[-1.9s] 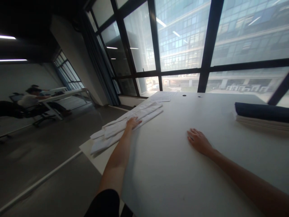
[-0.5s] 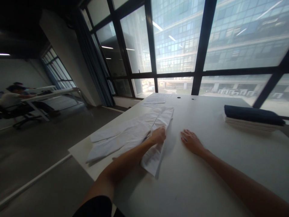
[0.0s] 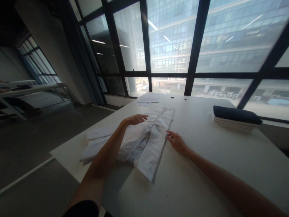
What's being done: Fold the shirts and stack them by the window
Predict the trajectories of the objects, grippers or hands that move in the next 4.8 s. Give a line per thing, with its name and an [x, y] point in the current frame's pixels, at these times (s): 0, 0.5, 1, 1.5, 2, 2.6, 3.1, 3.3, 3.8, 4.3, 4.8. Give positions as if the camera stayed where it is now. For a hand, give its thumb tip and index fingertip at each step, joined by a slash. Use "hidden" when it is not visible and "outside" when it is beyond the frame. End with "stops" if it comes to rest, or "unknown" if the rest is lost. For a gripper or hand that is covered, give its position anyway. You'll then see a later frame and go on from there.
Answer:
white long-sleeved shirt: [153, 134] [151, 131] [173, 134] [183, 131] [176, 129] [176, 129] [177, 128] [180, 129] stops
white shirt folded lengthwise: [118, 137] [119, 135] [120, 135] [113, 128] [119, 126] stops
left hand: [146, 122]/[149, 118] [140, 125]/[143, 122] [134, 121]/[135, 118] [124, 120]/[124, 118] [171, 127]/[169, 122] [176, 128]/[176, 125] [176, 129]/[176, 125] [175, 129]/[175, 125] [175, 128]/[175, 125] [176, 128]/[178, 126] [173, 127]/[178, 123]
right hand: [168, 137]/[166, 132] [163, 123]/[161, 123] [186, 125]/[186, 125] [187, 131]/[189, 126] [175, 130]/[178, 124] [178, 130]/[175, 125] [191, 121]/[189, 120] [204, 119]/[203, 121] [188, 126]/[190, 121] [184, 130]/[184, 125] [183, 130]/[184, 125]

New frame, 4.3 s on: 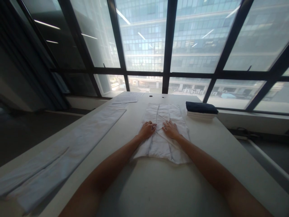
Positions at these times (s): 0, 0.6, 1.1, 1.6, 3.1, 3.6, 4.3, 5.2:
white long-sleeved shirt: [159, 129] [159, 128] [155, 130] [154, 130] [161, 138] [161, 138] [160, 139] [156, 139]
left hand: [155, 127]/[157, 125] [152, 127]/[157, 122] [133, 121]/[135, 120] [139, 126]/[139, 121] unknown
right hand: [163, 128]/[163, 123] [162, 128]/[163, 123] [163, 128]/[163, 124] [163, 128]/[163, 124] [166, 142]/[166, 134] [166, 138]/[166, 131] [175, 136]/[172, 123] [172, 134]/[168, 130]

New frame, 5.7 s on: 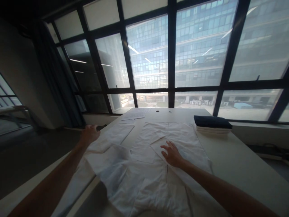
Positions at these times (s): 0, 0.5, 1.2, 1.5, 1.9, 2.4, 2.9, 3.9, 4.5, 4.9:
white long-sleeved shirt: [165, 158] [167, 156] [168, 157] [168, 156] [167, 154] [167, 152] [167, 152] [167, 152] [165, 151] [165, 154]
left hand: [103, 130]/[103, 125] [151, 146]/[153, 144] [155, 143]/[156, 138] [155, 144]/[157, 139] [158, 146]/[160, 144] [162, 153]/[165, 146] [160, 150]/[162, 143] [167, 153]/[168, 146] [161, 185]/[161, 176] outside
right hand: [163, 152]/[161, 147] [154, 148]/[158, 142] [166, 141]/[167, 137] unknown

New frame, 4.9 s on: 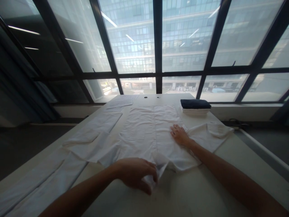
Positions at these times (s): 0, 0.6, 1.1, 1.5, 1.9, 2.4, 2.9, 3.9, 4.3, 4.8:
left hand: [151, 191]/[157, 185] [156, 152]/[161, 146] [157, 158]/[162, 146] [155, 143]/[159, 134] [151, 141]/[150, 132] [133, 138]/[131, 132] [140, 142]/[141, 133] [144, 147]/[147, 138] stops
right hand: [172, 133]/[171, 128] [153, 177]/[150, 153] [158, 160]/[154, 152] [156, 140]/[156, 133] [164, 141]/[165, 133] [178, 134]/[179, 127] stops

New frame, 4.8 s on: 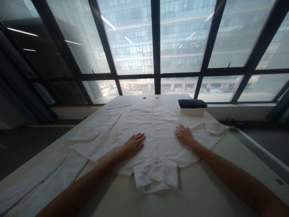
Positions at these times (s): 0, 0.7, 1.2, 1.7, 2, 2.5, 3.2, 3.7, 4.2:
left hand: [143, 144]/[146, 137] [143, 145]/[146, 137] [143, 145]/[146, 137] [143, 145]/[146, 137] [147, 150]/[152, 141] stops
right hand: [176, 132]/[176, 127] [177, 131]/[178, 125] [166, 142]/[164, 135] stops

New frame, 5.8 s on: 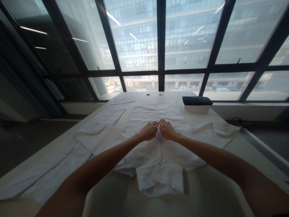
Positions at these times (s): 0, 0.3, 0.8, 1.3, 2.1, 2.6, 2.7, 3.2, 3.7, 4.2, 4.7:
left hand: [157, 130]/[161, 124] [158, 123]/[160, 117] [137, 119]/[135, 115] [136, 119]/[134, 116] [155, 115]/[157, 109] [147, 113]/[146, 110] [142, 113]/[141, 110] [149, 115]/[149, 111] [153, 119]/[153, 115] [148, 111]/[148, 108] [155, 111]/[154, 108]
right hand: [160, 129]/[158, 122] [159, 120]/[158, 117] [173, 117]/[175, 113] [173, 118]/[175, 113] [156, 114]/[154, 109] [162, 112]/[164, 109] [167, 112]/[168, 109] [171, 113]/[172, 110] [167, 115]/[167, 111] [166, 110]/[167, 107] [167, 109]/[169, 106]

